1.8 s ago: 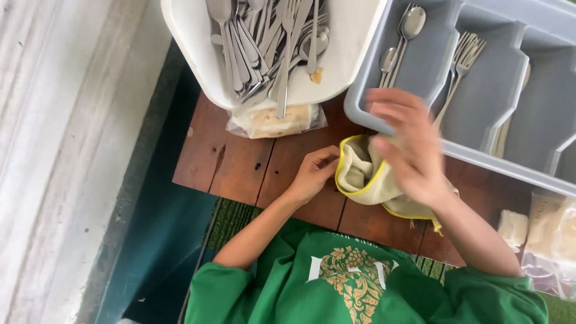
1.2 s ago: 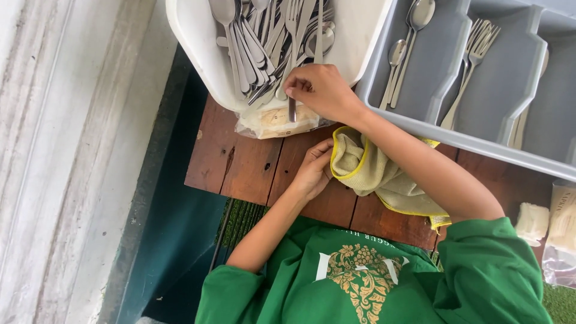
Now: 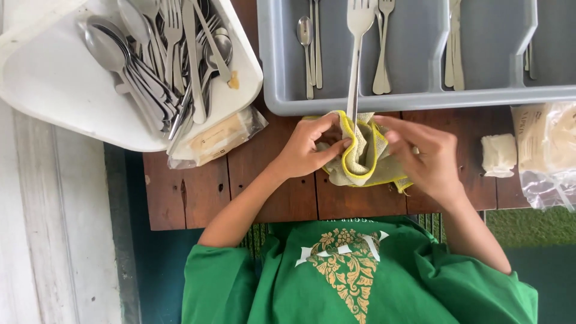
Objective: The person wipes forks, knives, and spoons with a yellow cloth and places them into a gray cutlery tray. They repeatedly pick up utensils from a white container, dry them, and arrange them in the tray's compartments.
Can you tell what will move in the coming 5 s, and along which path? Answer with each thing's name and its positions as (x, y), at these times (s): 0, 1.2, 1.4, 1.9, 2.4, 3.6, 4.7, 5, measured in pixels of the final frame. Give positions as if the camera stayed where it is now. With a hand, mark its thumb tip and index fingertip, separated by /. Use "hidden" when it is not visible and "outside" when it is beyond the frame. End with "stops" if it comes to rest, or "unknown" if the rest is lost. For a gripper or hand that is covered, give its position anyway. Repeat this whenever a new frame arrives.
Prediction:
yellow-edged cloth: (362, 153) (368, 145) (360, 154) (367, 147) (373, 145) (365, 152) stops
steel fork: (356, 59) (381, 91) (376, 89) (384, 87) (390, 96) (384, 112) (365, 105) (369, 106)
left hand: (355, 140)/(355, 137) (364, 171)/(355, 172) (357, 163)/(353, 167) (356, 166)/(350, 170) (363, 178)/(366, 170) (364, 175)/(371, 153) (363, 161)/(356, 155) (361, 161)/(357, 152)
right hand: (389, 128)/(382, 115) (373, 122)/(371, 120) (369, 147)/(365, 140) (374, 122)/(371, 122) (385, 112)/(382, 113) (378, 121)/(377, 124) (482, 149)/(477, 137) (508, 87)/(505, 78)

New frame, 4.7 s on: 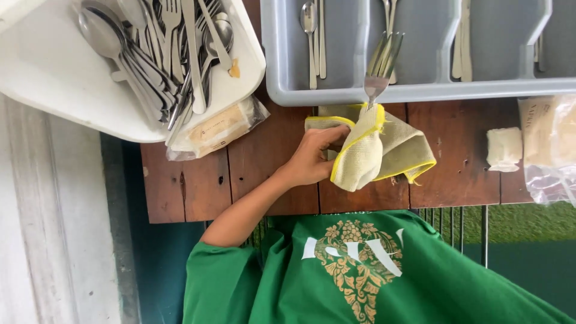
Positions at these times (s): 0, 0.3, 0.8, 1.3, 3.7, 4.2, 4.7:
right hand: (491, 145)/(485, 134) (517, 82)/(513, 73) (521, 126)/(517, 117) outside/(574, 103) unknown

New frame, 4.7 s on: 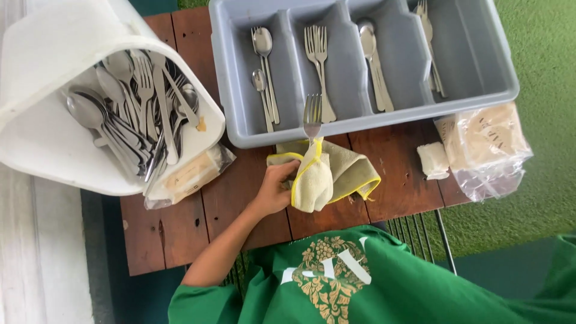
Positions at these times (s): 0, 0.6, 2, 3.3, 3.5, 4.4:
yellow-edged cloth: (324, 175) (312, 179) (334, 159) (313, 175) (316, 176) (324, 180)
steel fork: (311, 138) (302, 139) (376, 110) (319, 120) (326, 122) (330, 166)
left hand: (317, 185)/(310, 179) (311, 181)/(303, 181) (315, 180)/(313, 173) (312, 186)/(304, 194) (316, 188)/(309, 193) (328, 210)/(318, 210)

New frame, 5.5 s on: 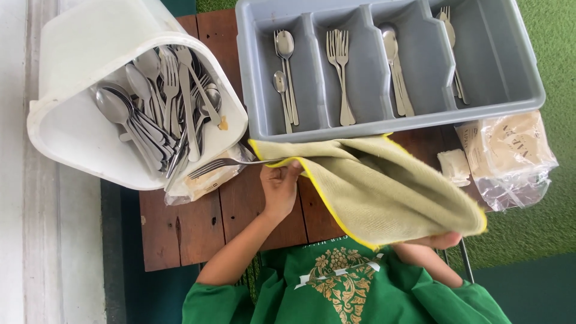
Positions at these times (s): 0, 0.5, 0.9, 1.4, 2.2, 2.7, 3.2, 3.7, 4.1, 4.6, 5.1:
yellow-edged cloth: (378, 189) (367, 180) (321, 179) (319, 181) (309, 174) (302, 171) (294, 169) (305, 153) (303, 145) (303, 178) (252, 195)
steel fork: (256, 162) (270, 153) (291, 145) (325, 143) (305, 172) (300, 168) (293, 178) (310, 83) (296, 87) (287, 87) (287, 87)
left hand: (300, 161)/(297, 152) (289, 162)/(301, 162) (313, 167)/(307, 184) (283, 161)/(288, 150) (271, 146)/(270, 147) (258, 150)/(268, 162) (249, 148)/(261, 138) (283, 153)/(289, 146) (280, 149)/(289, 146) (286, 161)/(295, 163) (232, 190)/(240, 181)
right hand: (391, 186)/(425, 184) (391, 181)/(417, 170) (338, 193)/(343, 161) (340, 209)/(365, 157) (353, 197)/(350, 179) (355, 202)/(350, 191) (339, 223)/(336, 199) (331, 125)/(337, 115) (318, 111)/(317, 101) (334, 175)/(329, 166) (268, 176)/(270, 173)

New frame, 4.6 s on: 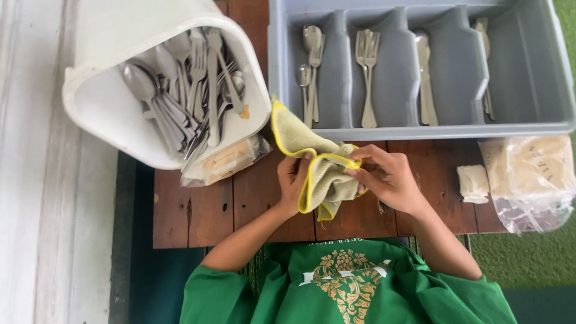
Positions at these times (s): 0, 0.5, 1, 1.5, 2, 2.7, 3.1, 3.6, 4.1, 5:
yellow-edged cloth: (320, 171) (266, 182) (282, 185) (282, 188) (323, 194) (369, 161) (373, 155) (373, 138) (365, 163) (363, 170)
steel table knife: (212, 95) (212, 95) (215, 91) (225, 121) (323, 84) (286, 57) (373, 72) (375, 88) (367, 132) (376, 157)
left hand: (304, 152)/(313, 155) (246, 175)/(255, 168) (244, 190)/(246, 176) (261, 201)/(263, 192) (317, 191)/(317, 183) (319, 122)/(309, 134) (345, 165)/(342, 173) (350, 192)/(347, 194) (350, 190)/(343, 190) (353, 207)/(344, 204)
right hand: (352, 171)/(348, 162) (284, 166)/(287, 163) (216, 122)/(212, 115) (232, 137)/(232, 135) (318, 159)/(315, 148) (476, 170)/(465, 144) (376, 145)/(387, 118) (370, 109)/(367, 115) (367, 146)/(367, 145) (392, 142)/(390, 148)

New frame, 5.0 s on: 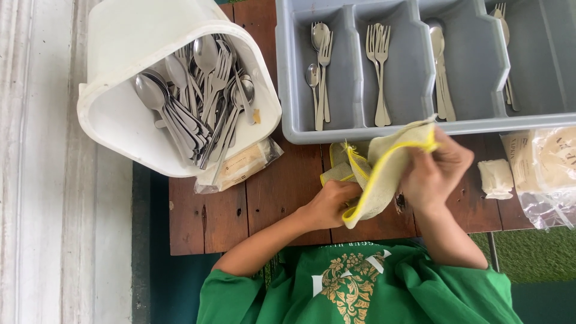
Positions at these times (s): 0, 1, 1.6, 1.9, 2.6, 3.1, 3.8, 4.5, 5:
yellow-edged cloth: (378, 171) (367, 186) (364, 186) (379, 177) (365, 190) (367, 181) (374, 174) (359, 186) (377, 172)
steel table knife: (392, 157) (389, 150) (384, 146) (428, 126) (402, 111) (400, 124) (400, 141) (379, 142) (399, 146)
left hand: (369, 208)/(358, 205) (369, 202)/(355, 205) (369, 193)/(355, 199) (375, 199)/(357, 208) (371, 197)/(368, 196) (367, 203)/(374, 194) (373, 212)/(373, 197) (366, 197)/(372, 188) (375, 212)/(375, 208)
right hand: (407, 141)/(405, 148) (382, 156)/(380, 157) (370, 163)/(373, 167) (411, 134)/(409, 136) (373, 165)/(376, 160) (387, 138)/(383, 139) (401, 134)/(399, 135) (371, 153)/(369, 155) (419, 120)/(407, 139)

